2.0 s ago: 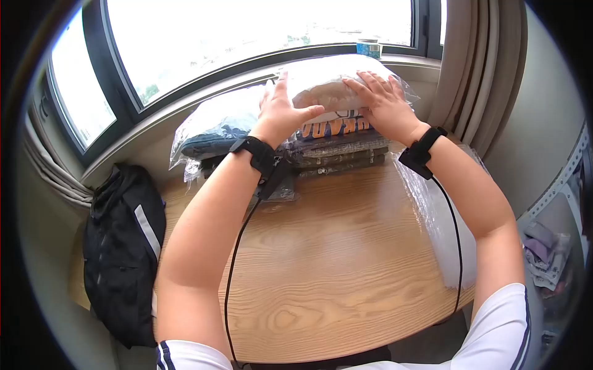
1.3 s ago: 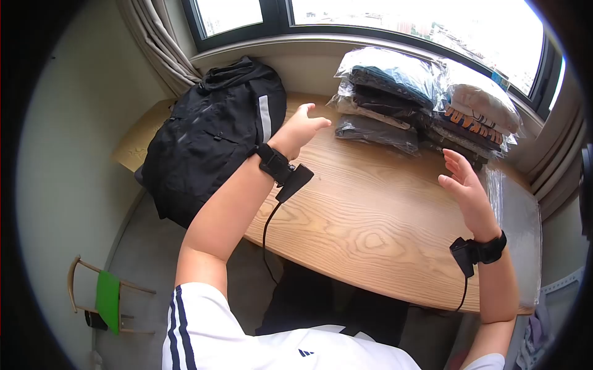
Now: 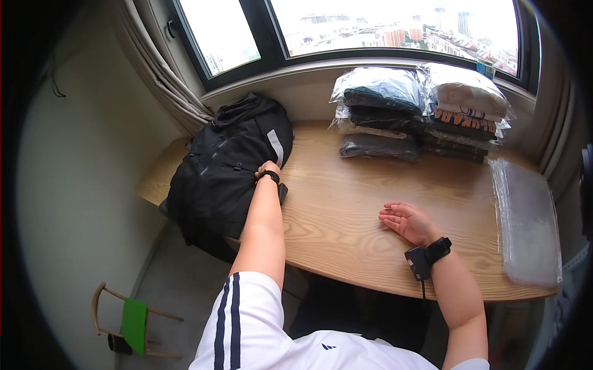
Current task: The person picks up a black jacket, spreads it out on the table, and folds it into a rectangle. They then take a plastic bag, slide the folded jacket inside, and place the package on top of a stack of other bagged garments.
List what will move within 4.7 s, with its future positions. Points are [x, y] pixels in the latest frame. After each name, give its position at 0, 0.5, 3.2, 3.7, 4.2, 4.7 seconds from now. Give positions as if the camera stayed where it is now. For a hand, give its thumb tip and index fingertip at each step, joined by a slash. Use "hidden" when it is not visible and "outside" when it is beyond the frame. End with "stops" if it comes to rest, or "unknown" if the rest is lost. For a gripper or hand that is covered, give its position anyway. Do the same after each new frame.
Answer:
black hooded jacket with grey stripes and white signature: [232, 166] [250, 161] [386, 199] [391, 228] [369, 229] [368, 227]
left hand: [275, 165]/[270, 164] [247, 174]/[257, 162] [219, 77]/[221, 60] [323, 141]/[316, 134] [284, 156]/[286, 149] [264, 163]/[265, 161]

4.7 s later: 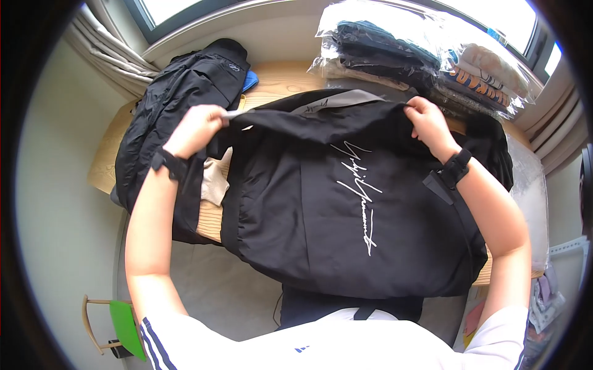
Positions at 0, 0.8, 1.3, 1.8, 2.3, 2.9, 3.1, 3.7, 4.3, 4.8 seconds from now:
black hooded jacket with grey stripes and white signature: [361, 194] [377, 192] [376, 182] [374, 187] [366, 204] [371, 215] [387, 229] [402, 206] [435, 265] [397, 194]
left hand: [223, 124]/[224, 122] [237, 146]/[235, 138] [234, 93]/[235, 88] [267, 89]/[260, 82] [229, 223]/[229, 220] [220, 258]/[221, 252] [232, 254]/[238, 250] [228, 247]/[234, 244] [216, 250]/[215, 233] [214, 199]/[222, 185]
right hand: [405, 110]/[403, 111] [482, 151]/[466, 130] [499, 141]/[500, 139] [485, 142]/[488, 136] [459, 261]/[462, 247] [452, 255]/[458, 242] [488, 269]/[484, 264] [420, 295]/[433, 271] [547, 307]/[536, 294] [495, 180]/[490, 171]

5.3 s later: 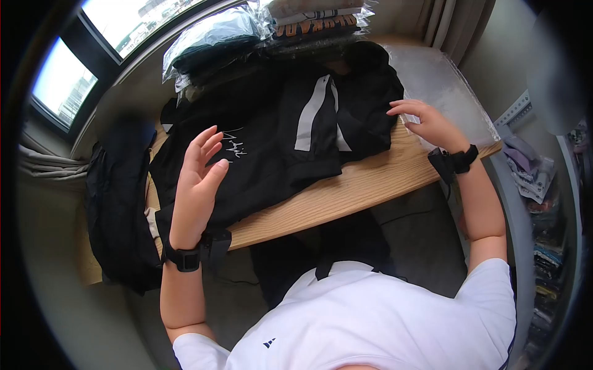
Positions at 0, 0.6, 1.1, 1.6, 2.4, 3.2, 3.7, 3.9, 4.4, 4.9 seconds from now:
black hooded jacket with grey stripes and white signature: [273, 139] [295, 122] [303, 118] [278, 137] [279, 137] [270, 147] [275, 147] [265, 146] [248, 154] [231, 162]
left hand: [223, 162]/[217, 129] [292, 93]/[299, 84] [235, 90]/[234, 80] [180, 256]/[183, 216] [254, 141]/[247, 143] [152, 209]/[146, 195] [174, 230]/[181, 205] [148, 200]/[156, 181] [165, 247]/[166, 227] [160, 247]/[164, 228]
right hand: [410, 124]/[392, 114] [404, 129]/[381, 131] [392, 135]/[384, 130] [391, 126]/[391, 131] [355, 136]/[359, 117] [366, 142]/[365, 127] [379, 148]/[380, 133] [381, 145]/[382, 134] [390, 148]/[390, 139] [390, 148]/[390, 138]

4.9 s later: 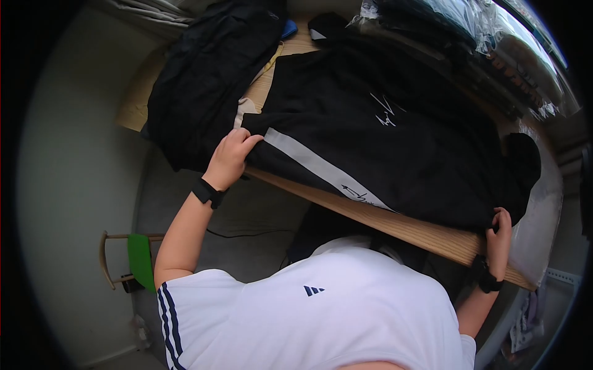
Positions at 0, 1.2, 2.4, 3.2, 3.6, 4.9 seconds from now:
black hooded jacket with grey stripes and white signature: [394, 139] [425, 157] [392, 138] [389, 156] [382, 159] [416, 170]
left hand: [242, 151]/[261, 136] [317, 173]/[333, 135] [297, 70]/[303, 58] [270, 94]/[279, 86] [280, 88]/[302, 79] [348, 74]/[354, 54]
right hand: [492, 229]/[498, 224] [467, 231]/[478, 209] [415, 51]/[417, 49] [465, 122]/[460, 119] [444, 137]/[445, 125] [491, 154]/[492, 136]

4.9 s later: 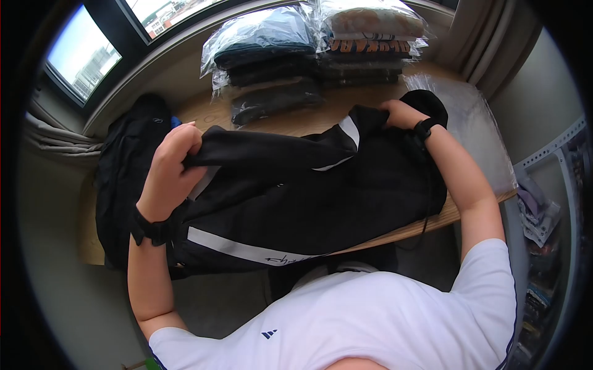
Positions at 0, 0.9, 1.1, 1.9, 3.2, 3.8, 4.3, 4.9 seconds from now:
black hooded jacket with grey stripes and white signature: [310, 194] [328, 191] [328, 193] [299, 204] [317, 219] [323, 224] [333, 220] [330, 216]
left hand: [199, 166]/[190, 153] [247, 345]/[233, 333] [241, 331]/[230, 325] [220, 258]/[205, 238] [226, 343]/[187, 322] outside outside [141, 333]/[135, 333]
right hand: [386, 127]/[379, 111] [402, 119]/[394, 111] [400, 125]/[384, 115] [402, 136]/[390, 130] [401, 135]/[389, 128] [400, 133]/[386, 109] [407, 124]/[398, 113] [406, 132]/[401, 129]

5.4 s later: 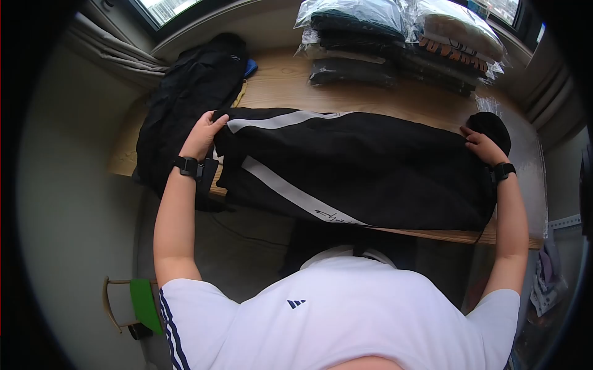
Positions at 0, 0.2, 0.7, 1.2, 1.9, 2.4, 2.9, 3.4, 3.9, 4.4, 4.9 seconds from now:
black hooded jacket with grey stripes and white signature: [357, 168] [357, 169] [353, 169] [345, 166] [344, 165] [369, 177] [378, 169] [367, 158] [372, 152] [342, 152] [361, 161]
left hand: [227, 115]/[228, 113] [235, 131]/[231, 120] [230, 128]/[226, 130] [207, 125]/[220, 110] [232, 123]/[225, 110] unknown
right hand: [468, 146]/[466, 146] [468, 146]/[466, 146] [456, 141]/[443, 116] [430, 167]/[414, 130] [433, 161]/[414, 125] [464, 160]/[465, 142] [344, 193]/[351, 158] [494, 134]/[503, 133] [515, 133]/[512, 125] [395, 188]/[398, 149] [432, 204]/[428, 180]

